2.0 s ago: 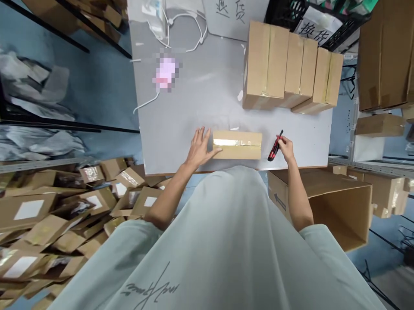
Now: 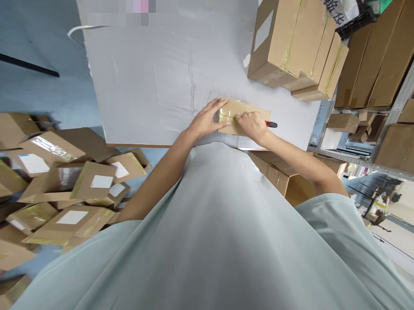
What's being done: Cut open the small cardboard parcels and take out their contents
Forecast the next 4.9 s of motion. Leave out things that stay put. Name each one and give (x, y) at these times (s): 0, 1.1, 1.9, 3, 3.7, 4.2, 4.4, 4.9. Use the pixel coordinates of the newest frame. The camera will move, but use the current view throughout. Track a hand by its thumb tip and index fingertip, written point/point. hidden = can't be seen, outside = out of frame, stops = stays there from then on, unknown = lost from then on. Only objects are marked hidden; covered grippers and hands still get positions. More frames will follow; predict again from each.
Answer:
small taped cardboard box: (243, 119) (240, 120) (223, 118) (232, 123) stops
red and black utility knife: (257, 121) (276, 128) (264, 128) (237, 149) (223, 132) (218, 132) (216, 134) (216, 142)
left hand: (231, 125)/(226, 100) (232, 107)/(219, 97) (199, 99)/(190, 94) (215, 108)/(214, 103) stops
right hand: (244, 119)/(241, 121) (267, 127)/(261, 127) (264, 120)/(256, 124) (234, 135)/(234, 132) (218, 131)/(215, 120) (214, 129)/(213, 124) (216, 131)/(213, 128) (213, 136)/(210, 135)

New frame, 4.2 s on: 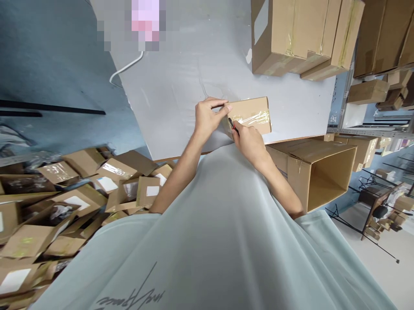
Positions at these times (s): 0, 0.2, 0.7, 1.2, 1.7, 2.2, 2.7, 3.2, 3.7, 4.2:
red and black utility knife: (237, 132) (236, 134) (237, 141) (256, 134) (274, 126) (269, 125) (270, 129) (269, 129) (270, 133) (270, 133)
left hand: (230, 107)/(229, 104) (230, 107)/(229, 105) (230, 108)/(230, 105) (228, 108)/(228, 104) (264, 118)/(265, 112) (262, 119)/(264, 113) (261, 118)/(266, 114) (264, 118)/(268, 114) (263, 118)/(268, 117) (263, 118)/(266, 119)
right hand: (234, 130)/(231, 126) (236, 132)/(232, 130) (234, 137)/(230, 136) unknown

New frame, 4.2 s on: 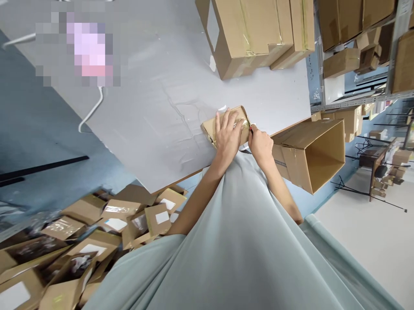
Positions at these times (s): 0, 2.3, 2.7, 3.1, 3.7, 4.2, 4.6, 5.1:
small taped cardboard box: (226, 128) (234, 125) stops
red and black utility knife: (254, 136) (260, 114) (243, 127) (235, 132) (234, 129) (233, 127) (233, 126) (247, 117)
right hand: (253, 134)/(252, 130) (260, 115)/(256, 117) (241, 129)/(240, 129) (225, 135)/(227, 133) (224, 133)/(224, 131) (219, 137)/(222, 132) (218, 138)/(220, 135) (241, 121)/(238, 123)

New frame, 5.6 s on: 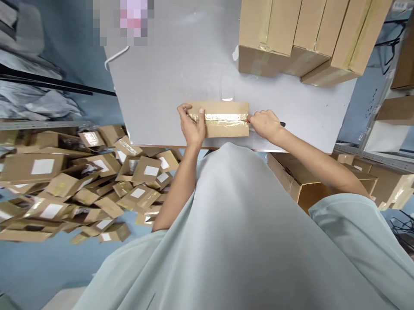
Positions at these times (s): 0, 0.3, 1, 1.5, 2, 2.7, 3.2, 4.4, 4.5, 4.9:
small taped cardboard box: (220, 119) (219, 119) (219, 123) (205, 122) (212, 119) (206, 119) stops
red and black utility knife: (265, 121) (268, 121) (261, 132) (245, 143) (227, 124) (224, 125) (181, 133) (170, 136) (171, 138) (177, 147)
left hand: (201, 113)/(191, 106) (201, 108)/(190, 106) (201, 109)/(191, 106) (172, 100)/(170, 100) (200, 122)/(203, 111) (189, 123)/(187, 97) (186, 108)/(187, 100) (183, 106)/(187, 102) stops
right hand: (249, 122)/(250, 122) (263, 121)/(254, 123) (254, 130)/(250, 129) (244, 132)/(243, 133) (227, 124)/(234, 119) (226, 124)/(235, 117) (185, 137)/(192, 132) (180, 140)/(186, 139) unknown

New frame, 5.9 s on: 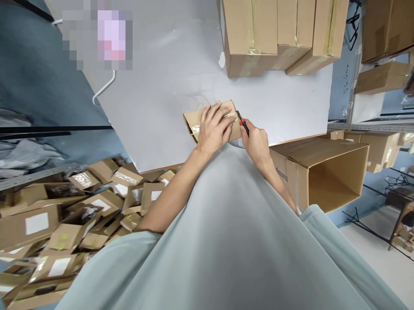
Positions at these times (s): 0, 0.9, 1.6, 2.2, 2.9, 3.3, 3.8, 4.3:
small taped cardboard box: (213, 122) (213, 123) (216, 125) (192, 136) (226, 122) (227, 123) (226, 125) (223, 124)
red and black utility knife: (244, 124) (245, 139) (273, 119) (276, 121) stops
left hand: (236, 125)/(238, 121) (233, 122)/(238, 118) (209, 127)/(186, 110) unknown
right hand: (244, 127)/(242, 124) (245, 141)/(244, 141) (272, 124)/(274, 117) (224, 116)/(219, 123) (253, 118)/(250, 116) (247, 113)/(252, 115) (236, 121)/(242, 111) (236, 121)/(240, 104)

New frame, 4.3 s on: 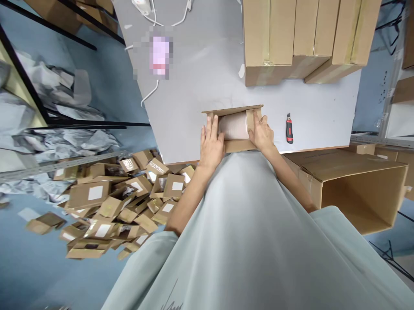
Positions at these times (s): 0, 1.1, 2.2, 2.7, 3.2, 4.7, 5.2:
translucent white wrapping sleeve: (234, 126) (234, 126) (240, 128) (236, 123) (250, 118) hidden hidden
tan booklet with colorful semicircles: hidden hidden hidden hidden (253, 116) (165, 130) (186, 124)
left hand: (227, 138)/(230, 128) (238, 140)/(228, 114) (235, 135)/(232, 131) (239, 123)/(234, 125) (229, 125)/(226, 112) (141, 144)/(154, 139) (153, 134)/(173, 129)
right hand: (247, 126)/(252, 111) (272, 122)/(274, 115) (251, 137)/(249, 119) (247, 135)/(243, 121) (256, 135)/(256, 128) unknown

